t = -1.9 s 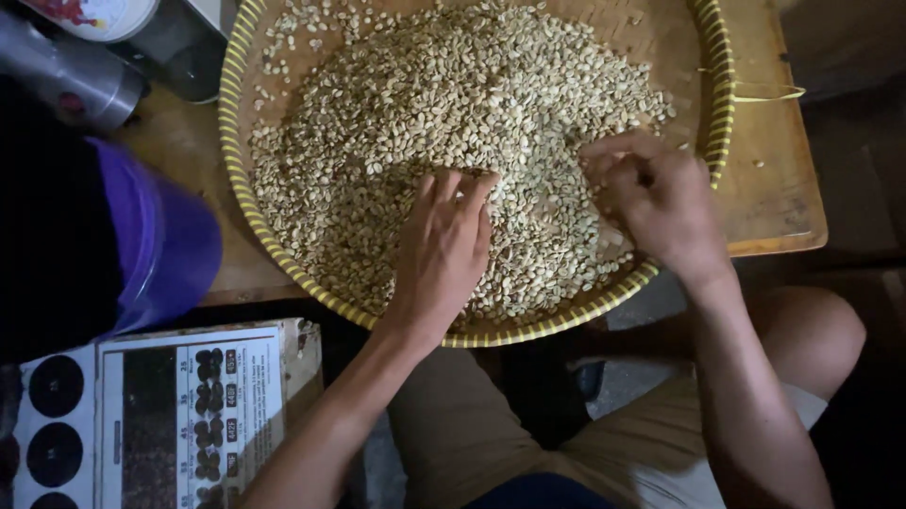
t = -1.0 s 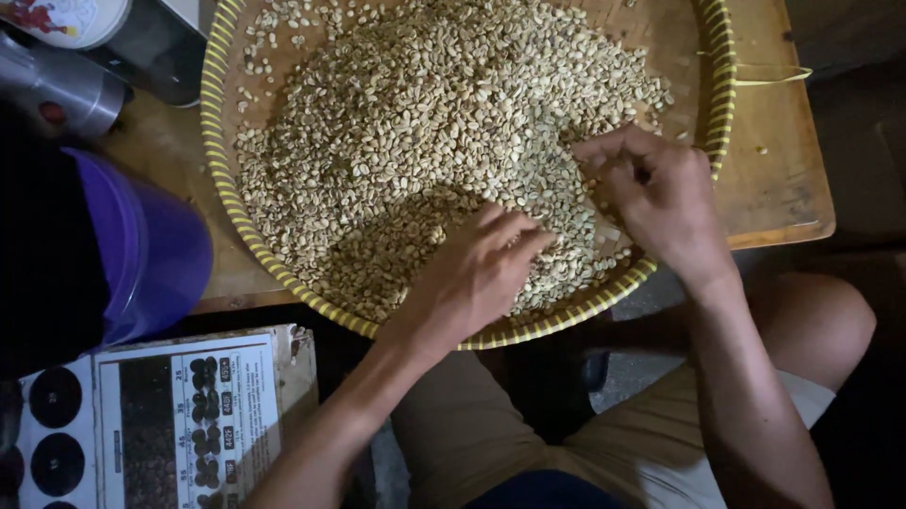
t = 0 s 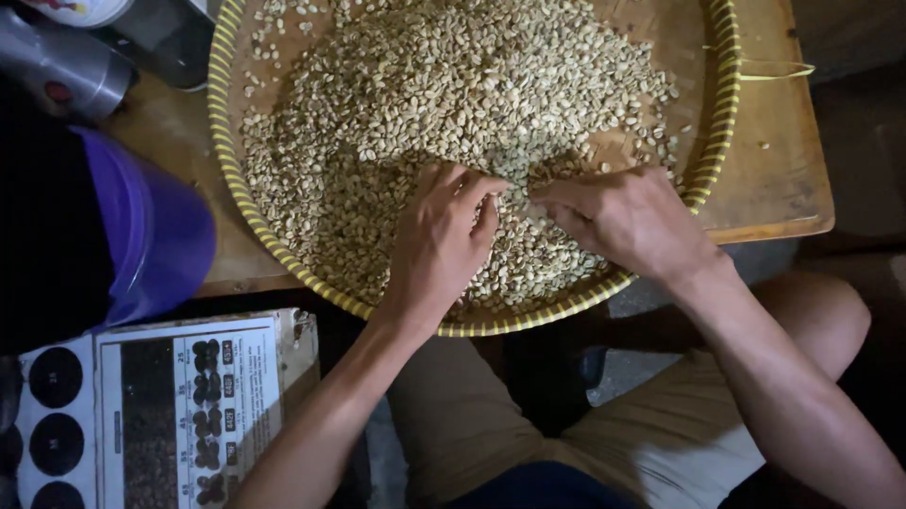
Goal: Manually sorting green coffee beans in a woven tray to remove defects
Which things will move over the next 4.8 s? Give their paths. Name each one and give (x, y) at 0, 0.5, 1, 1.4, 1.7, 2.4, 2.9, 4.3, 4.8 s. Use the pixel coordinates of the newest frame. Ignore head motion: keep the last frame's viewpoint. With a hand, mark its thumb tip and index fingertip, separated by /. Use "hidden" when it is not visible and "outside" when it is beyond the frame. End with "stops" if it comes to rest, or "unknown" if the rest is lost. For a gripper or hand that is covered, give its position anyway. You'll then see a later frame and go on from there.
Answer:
left hand: (487, 203)/(501, 190) (494, 210)/(506, 178) (511, 230)/(527, 200) (501, 211)/(506, 188) (479, 190)/(481, 169) (493, 202)/(503, 175) (472, 199)/(486, 163) (471, 191)/(485, 176) (512, 236)/(548, 196)
right hand: (557, 204)/(553, 210) (617, 128)/(630, 159) (562, 213)/(573, 203) (546, 247)/(535, 225) (548, 224)/(540, 214) (655, 110)/(665, 128) (568, 197)/(526, 189) (555, 218)/(544, 203) (619, 137)/(623, 173)

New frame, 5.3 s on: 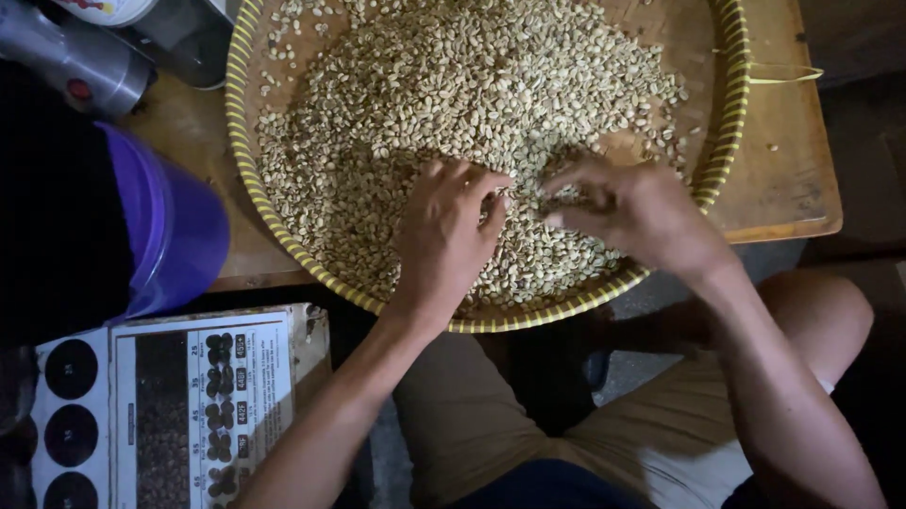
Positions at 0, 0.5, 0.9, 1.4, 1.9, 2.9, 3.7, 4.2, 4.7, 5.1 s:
green coffee bean: hidden hidden hidden hidden hidden hidden hidden (491, 160) (529, 185) hidden
left hand: (503, 197)/(502, 177) (502, 204)/(507, 176) (503, 205)/(506, 176) (506, 207)/(505, 191) (478, 188)/(482, 170) (470, 183)/(475, 163) (492, 184)/(483, 164) (482, 165)/(482, 154) (510, 187)/(510, 182) (488, 190)/(482, 192)
right hand: (552, 220)/(543, 193) (568, 213)/(541, 209) (561, 213)/(534, 208) (565, 222)/(537, 223) (544, 221)/(553, 227) (661, 121)/(681, 141) (609, 133)/(630, 162) (552, 161)/(555, 187) (558, 187)/(543, 200) (606, 140)/(606, 168)

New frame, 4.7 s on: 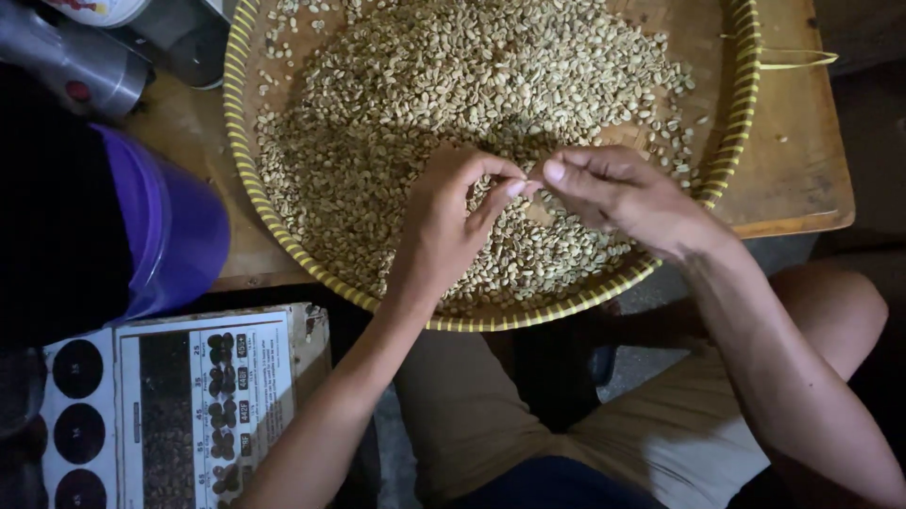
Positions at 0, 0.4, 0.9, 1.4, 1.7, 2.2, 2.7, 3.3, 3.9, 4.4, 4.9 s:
green coffee bean: hidden hidden hidden hidden hidden hidden hidden hidden hidden (521, 202) (505, 162)
left hand: (509, 184)/(508, 178) (486, 188)/(481, 189) (470, 169)/(485, 150) (468, 168)/(475, 146) (515, 202)/(498, 180) (483, 190)/(494, 176) (475, 182)/(476, 166) (498, 208)/(494, 186) (504, 207)/(516, 190) (517, 214)/(513, 195) (500, 171)/(484, 161)
right hand: (558, 183)/(543, 196) (607, 134)/(608, 163) (605, 139)/(581, 138) (566, 204)/(549, 214) (555, 214)/(560, 196) (563, 219)/(540, 220) (542, 254)/(533, 202) (589, 170)/(593, 175) (583, 174)/(576, 162) (577, 181)/(570, 170) (521, 160)/(525, 182)

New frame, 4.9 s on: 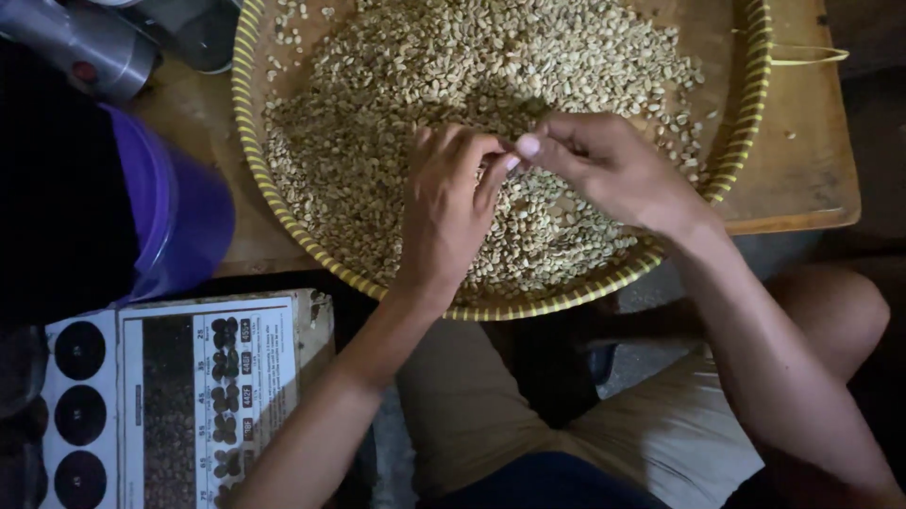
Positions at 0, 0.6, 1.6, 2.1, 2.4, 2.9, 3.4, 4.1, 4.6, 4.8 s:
left hand: (510, 161)/(494, 150) (523, 182)/(556, 163) (532, 214)/(572, 177) (521, 202)/(538, 177) (541, 218)/(568, 185) (533, 205)/(542, 178) (508, 183)/(514, 160) (499, 184)/(512, 157) (506, 190)/(526, 163) (517, 187)/(528, 176)
right hand: (532, 150)/(534, 172) (654, 37)/(647, 80) (605, 177)/(595, 161) (601, 198)/(587, 184) (602, 186)/(591, 179) (607, 207)/(585, 197) (603, 183)/(562, 164) (625, 150)/(601, 128) (607, 174)/(567, 165) (598, 197)/(550, 184)

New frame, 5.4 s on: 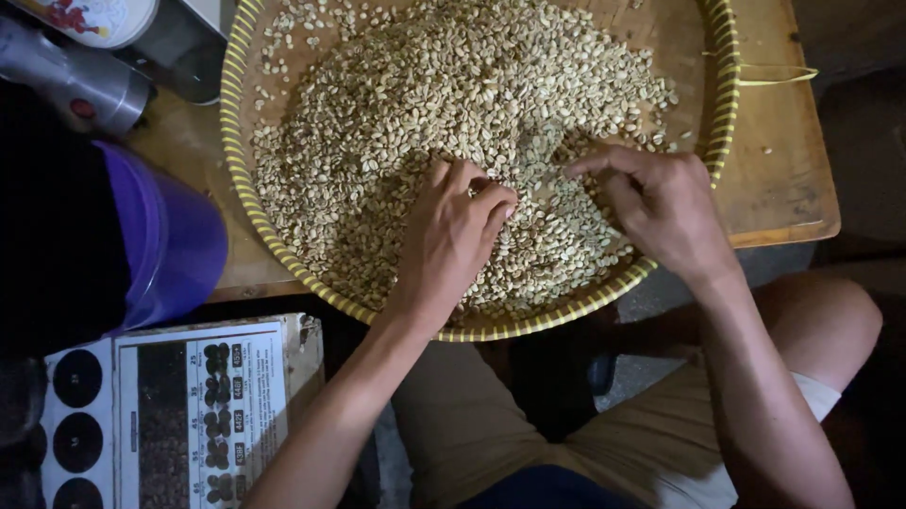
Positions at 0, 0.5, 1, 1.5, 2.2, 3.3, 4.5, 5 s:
green coffee bean: (514, 205) (509, 187) hidden hidden hidden hidden hidden hidden
left hand: (504, 210)/(509, 203) (497, 200)/(500, 193) (479, 195)/(500, 154) (449, 198)/(483, 157) (475, 192)/(487, 180) (494, 197)/(490, 189) (495, 198)/(498, 192) (492, 184)/(504, 173)
right hand: (606, 184)/(564, 174) (587, 180)/(572, 173) (554, 168)/(550, 200) (604, 114)/(581, 102) (534, 186)/(511, 171) (581, 157)/(557, 152) (560, 168)/(537, 160) (529, 169)/(525, 176)

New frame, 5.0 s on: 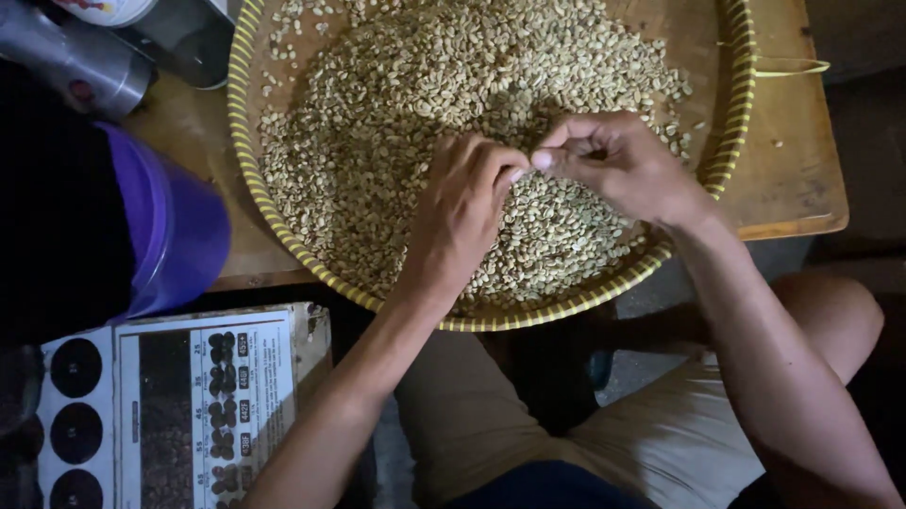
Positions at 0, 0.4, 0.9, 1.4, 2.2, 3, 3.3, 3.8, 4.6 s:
dark coffee bean: hidden hidden hidden (508, 145) (508, 162) (529, 152) (521, 126) hidden hidden
left hand: (508, 174)/(522, 162) (511, 195)/(543, 179) (497, 190)/(522, 151) (486, 182)/(508, 156) (499, 167)/(508, 157) (517, 150)/(510, 145) (515, 140)/(506, 129) (510, 161)/(541, 133) (514, 163)/(539, 139)
right hand: (545, 158)/(541, 166) (640, 101)/(637, 131) (584, 140)/(567, 139) (590, 166)/(563, 167) (614, 140)/(585, 137) (587, 146)/(566, 133) (539, 142)/(531, 145) (647, 42)/(666, 75) (592, 144)/(564, 130)

